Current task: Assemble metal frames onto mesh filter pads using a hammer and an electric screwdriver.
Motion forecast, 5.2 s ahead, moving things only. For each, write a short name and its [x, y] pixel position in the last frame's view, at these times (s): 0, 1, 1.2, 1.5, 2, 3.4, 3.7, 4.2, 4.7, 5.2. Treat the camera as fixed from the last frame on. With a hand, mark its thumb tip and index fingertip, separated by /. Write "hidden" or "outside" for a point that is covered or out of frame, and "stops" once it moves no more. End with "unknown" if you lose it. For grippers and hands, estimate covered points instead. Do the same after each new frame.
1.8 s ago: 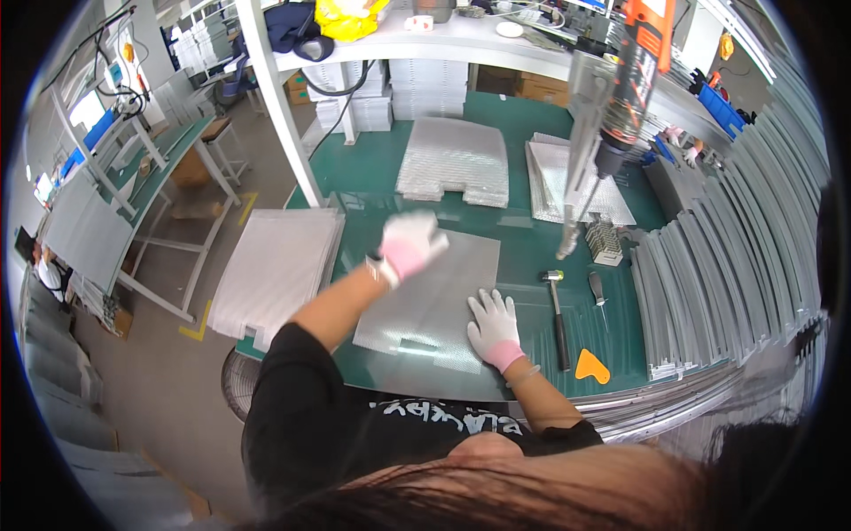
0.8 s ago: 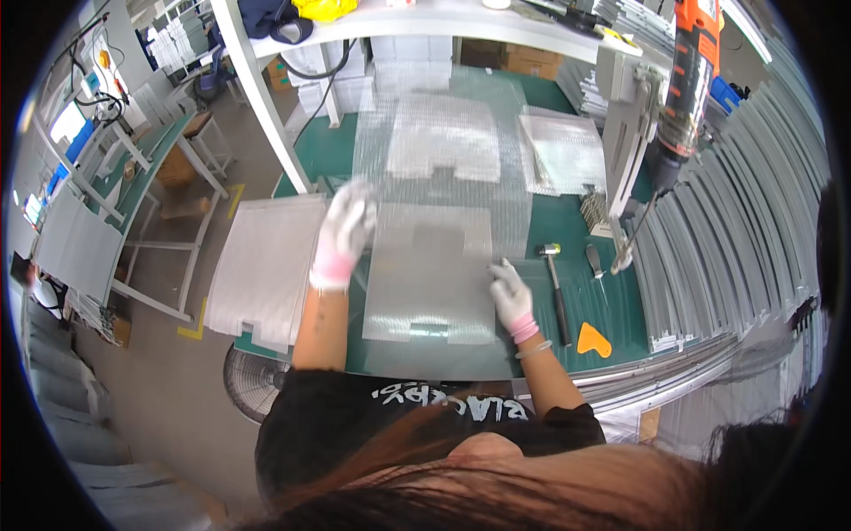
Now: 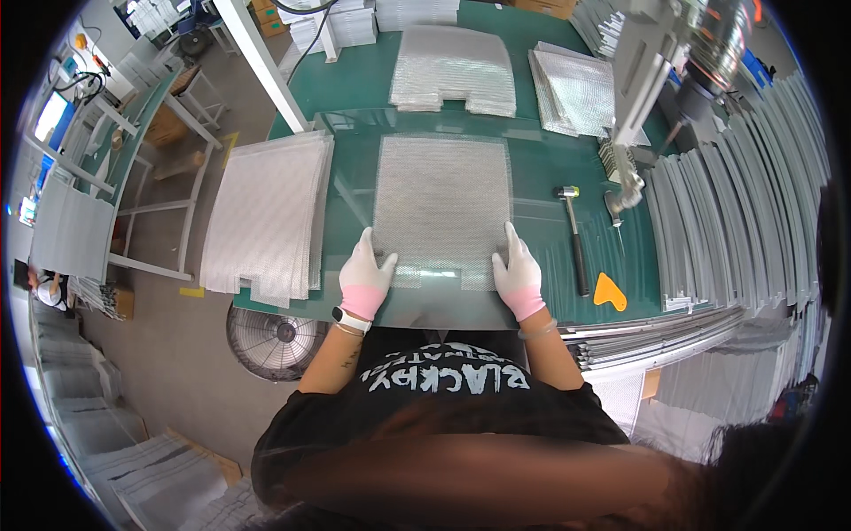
shiny coarse mesh filter sheet: [582, 93] [577, 93] [613, 98] [583, 92] [592, 96] [418, 165] [455, 201] [452, 210] [454, 210] [463, 241]
left hand: [394, 256]/[367, 228] [403, 266]/[394, 230] [411, 247]/[390, 205] [409, 264]/[386, 223] [405, 276]/[382, 236] [399, 238]/[380, 207] [407, 243]/[375, 207] [417, 257]/[391, 221] [413, 257]/[400, 217] [433, 327]/[425, 293]
right hand: [497, 256]/[511, 222] [573, 131]/[601, 125] [624, 125]/[649, 122] [584, 130]/[599, 125] [587, 134]/[605, 123] [514, 254]/[543, 211] [517, 256]/[540, 214] [503, 262]/[521, 232] [557, 210]/[561, 198] [621, 185]/[628, 177]

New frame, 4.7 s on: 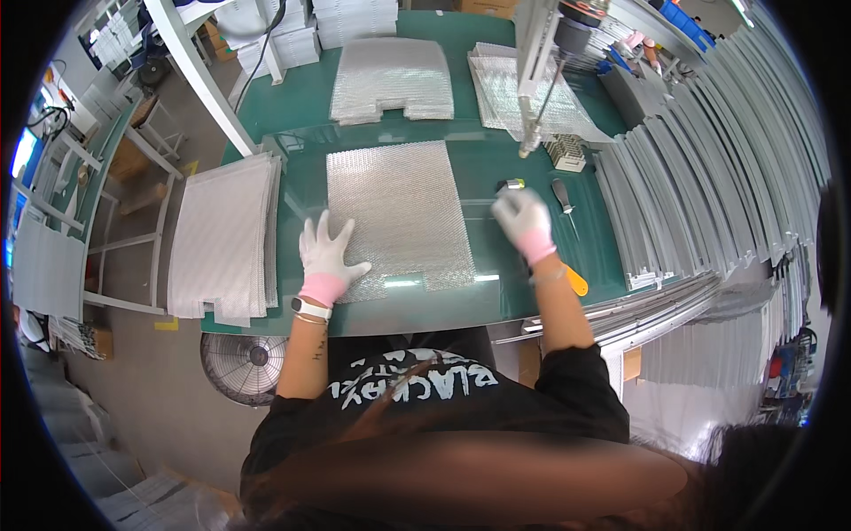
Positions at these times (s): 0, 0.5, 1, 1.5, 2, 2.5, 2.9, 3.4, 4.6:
shiny coarse mesh filter sheet: [398, 216] [405, 244] [397, 259] [397, 259] [397, 259] [395, 266] [399, 262] stops
small olive-grey latch plate: hidden hidden [422, 350] [405, 366] [399, 374] [393, 373] [413, 351] [411, 350] [407, 346]
left hand: [365, 267]/[349, 229] [390, 334]/[375, 300] [432, 351]/[436, 324] [376, 334]/[367, 323] [339, 353]/[329, 342] [350, 344]/[355, 335] [385, 340]/[397, 340] [399, 343]/[410, 347] [395, 351]/[403, 348]
right hand: [504, 205]/[508, 193] [572, 174]/[578, 165] [435, 368]/[443, 360] [417, 365]/[420, 358] [408, 377]/[417, 370] [409, 371]/[409, 361] [434, 343]/[422, 339] [426, 342]/[421, 342] [430, 337]/[425, 335]

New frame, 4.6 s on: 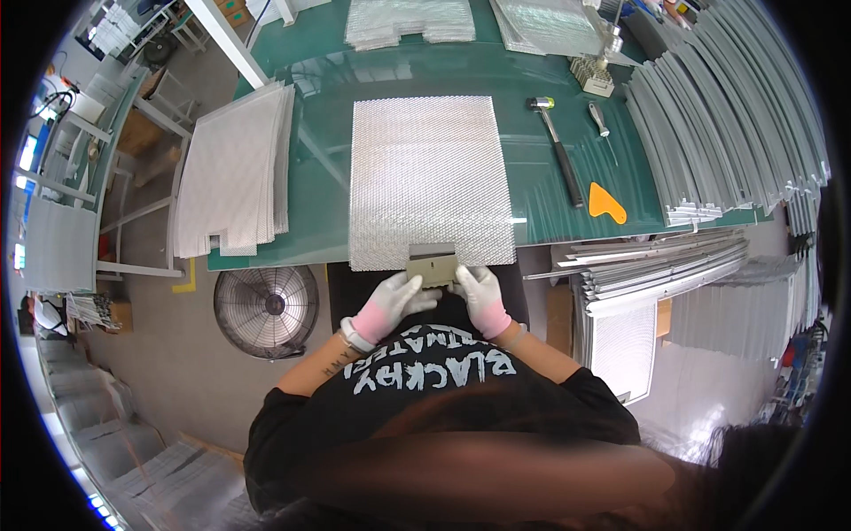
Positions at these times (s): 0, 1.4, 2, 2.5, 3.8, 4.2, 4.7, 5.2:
shiny coarse mesh filter sheet: [429, 179] [431, 204] [441, 161] [441, 161] [439, 156] [436, 168] [397, 127] [401, 123]
small olive-grey latch plate: [432, 271] [481, 274] [445, 225] [445, 225] [450, 223] [415, 229] [390, 181] [399, 176]
bendable metal frame strip: hidden [578, 272] [573, 279] [402, 310] [524, 283] [511, 285] [495, 248] [502, 245]
left hand: [419, 282]/[428, 280] [471, 262]/[484, 231] [462, 317]/[470, 308] [276, 286]/[334, 274] [436, 237]/[433, 194] [466, 288]/[474, 278] [455, 164]/[461, 161] [466, 160]/[475, 158]
right hand: [458, 267]/[452, 267] [487, 250]/[477, 247] [528, 283]/[525, 275] [561, 279]/[540, 273] [524, 179]/[516, 181] [496, 206]/[490, 202] [492, 236]/[496, 203] [493, 220]/[494, 190]

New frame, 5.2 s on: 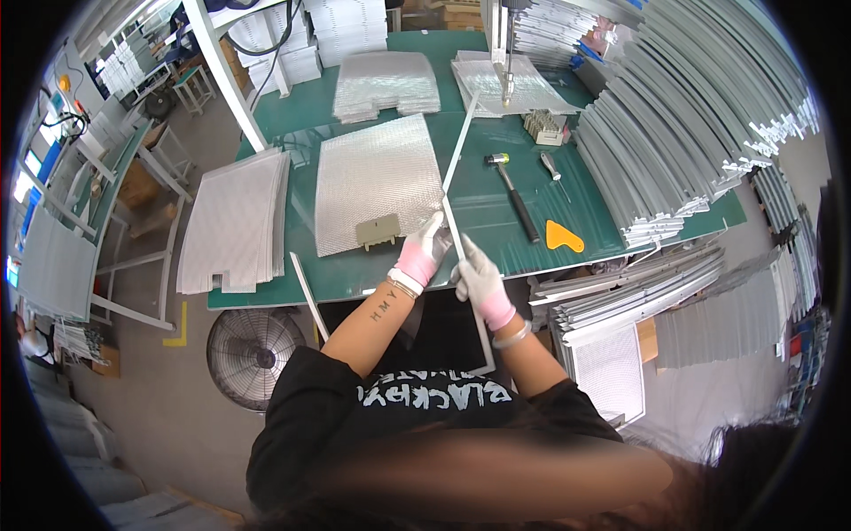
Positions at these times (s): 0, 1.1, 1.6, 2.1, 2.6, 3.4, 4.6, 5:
shiny coarse mesh filter sheet: [378, 183] [372, 152] [352, 81] [387, 29] [390, 142] [385, 155] [398, 290] [408, 295]
small olive-grey latch plate: [378, 230] [396, 242] [369, 210] [388, 150] [394, 224] [391, 229] [391, 241] [393, 243]
bendable metal frame strip: [468, 279] [481, 317] [489, 286] [480, 199] [490, 188] [480, 200] [487, 240] [486, 238]
left hand: [434, 213]/[442, 211] [315, 258]/[298, 228] [260, 221]/[261, 196] [311, 168]/[304, 159] [303, 199]/[300, 168] [300, 198]/[294, 176] [353, 301]/[374, 271] [331, 280]/[350, 272]
right hand: [460, 261]/[460, 237] [480, 232]/[471, 218] [492, 176]/[482, 172] [482, 140]/[493, 149] [492, 161]/[487, 138] [498, 154]/[493, 134] [562, 312]/[540, 288] [555, 325]/[534, 296]

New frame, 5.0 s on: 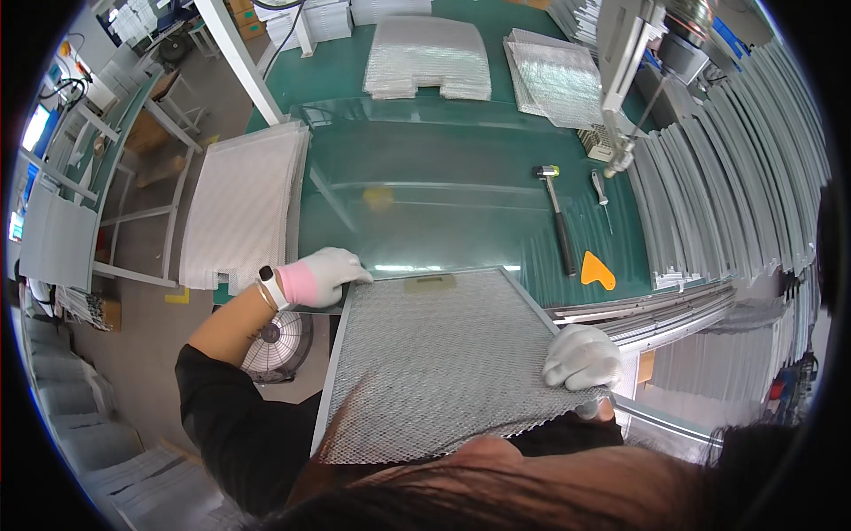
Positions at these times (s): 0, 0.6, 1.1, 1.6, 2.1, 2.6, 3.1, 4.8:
shiny coarse mesh filter sheet: [445, 365] [447, 360] [427, 222] [419, 199] [433, 306] [452, 360] [448, 347] [414, 258]
small olive-grey latch plate: [429, 283] [427, 277] [425, 271] [421, 269] [417, 276] [426, 283] [423, 280] [413, 311]
bendable metal frame strip: [535, 305] [537, 302] [528, 229] [530, 214] [584, 274] [534, 300] [535, 280] [400, 200]
left hand: [351, 288]/[371, 280] [448, 281]/[451, 272] [305, 228]/[293, 211] [303, 187]/[292, 173] [340, 351]/[348, 341] [377, 316]/[402, 289] [369, 326]/[375, 297] [323, 219]/[319, 201]
right hand: [581, 423]/[569, 386] [605, 390]/[573, 371] [510, 207]/[528, 171] [527, 199]/[528, 181] [587, 272]/[579, 269] [577, 372]/[574, 355] [585, 330]/[578, 311] [505, 226]/[475, 200]

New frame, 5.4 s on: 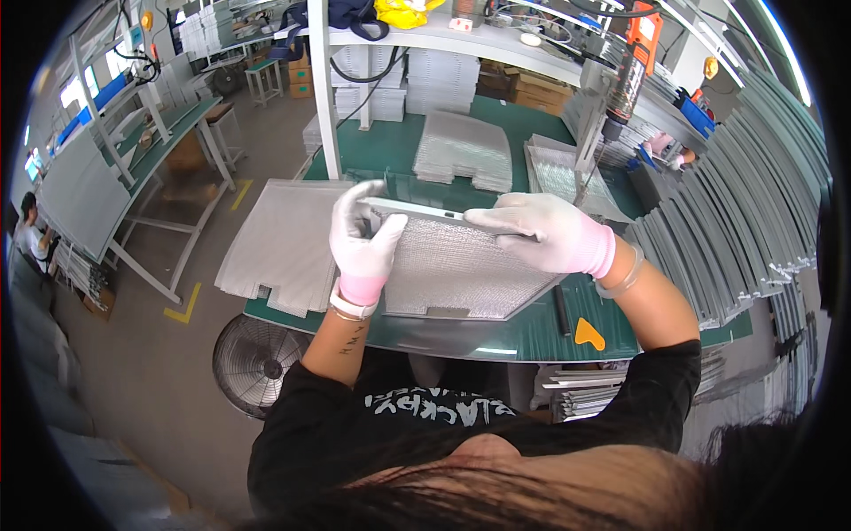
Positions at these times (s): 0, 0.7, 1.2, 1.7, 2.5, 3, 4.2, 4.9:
shiny coarse mesh filter sheet: [456, 263] [448, 261] [451, 264] [443, 253] [449, 235] [439, 236] [443, 241] [440, 229]
small olive-grey latch plate: [448, 312] [444, 312] [449, 312] [423, 274] [388, 219] [378, 220] [381, 221] [378, 215]
bendable metal frame strip: [439, 212] [436, 204] [449, 213] [415, 218] [462, 201] [452, 201] [454, 212] [454, 196]
black-handled hammer: [560, 305] [560, 305] [560, 305] [557, 277] [607, 267] [663, 253] [552, 312] [552, 312]
orange and black electric screwdriver: [633, 73] [633, 73] [633, 73] [633, 73] [633, 73] [633, 73] [633, 73] [677, 116]
left hand: [403, 217]/[364, 180] [385, 208]/[368, 184] [382, 220]/[372, 197] [529, 256]/[540, 253] [549, 254]/[555, 209] [546, 260]/[552, 211] [553, 263]/[534, 267] [558, 251]/[541, 253]
right hand: [510, 242]/[470, 218] [505, 235]/[465, 206] [531, 233]/[510, 203] [555, 301]/[565, 285] [624, 310]/[634, 267] [640, 308]/[663, 270] [650, 122]/[679, 91] [709, 84]/[700, 61]

